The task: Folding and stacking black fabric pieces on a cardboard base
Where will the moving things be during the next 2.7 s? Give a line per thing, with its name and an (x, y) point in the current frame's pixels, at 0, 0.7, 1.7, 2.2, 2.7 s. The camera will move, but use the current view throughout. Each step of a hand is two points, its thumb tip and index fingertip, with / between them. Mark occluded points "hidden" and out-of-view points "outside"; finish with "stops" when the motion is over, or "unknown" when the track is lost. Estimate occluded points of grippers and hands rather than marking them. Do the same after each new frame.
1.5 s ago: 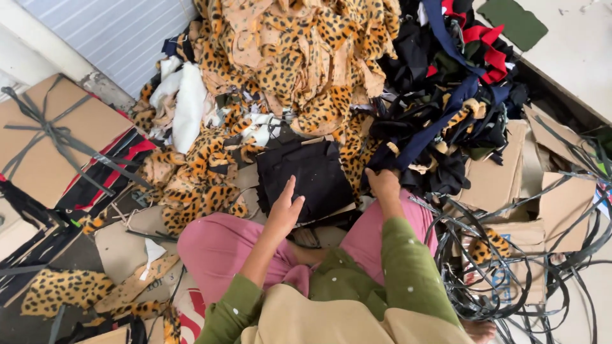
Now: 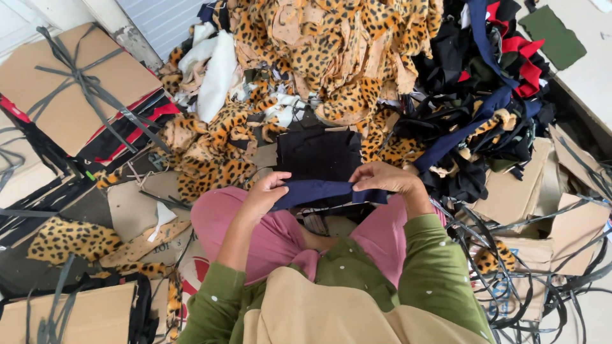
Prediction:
left hand: (288, 188)/(291, 172) (298, 196)/(301, 182) (296, 209)/(301, 204) (315, 196)/(307, 172) (321, 205)/(317, 181)
right hand: (351, 188)/(351, 185) (346, 184)/(341, 171) (355, 184)/(352, 186) (329, 179)/(327, 163) (351, 188)/(353, 179)

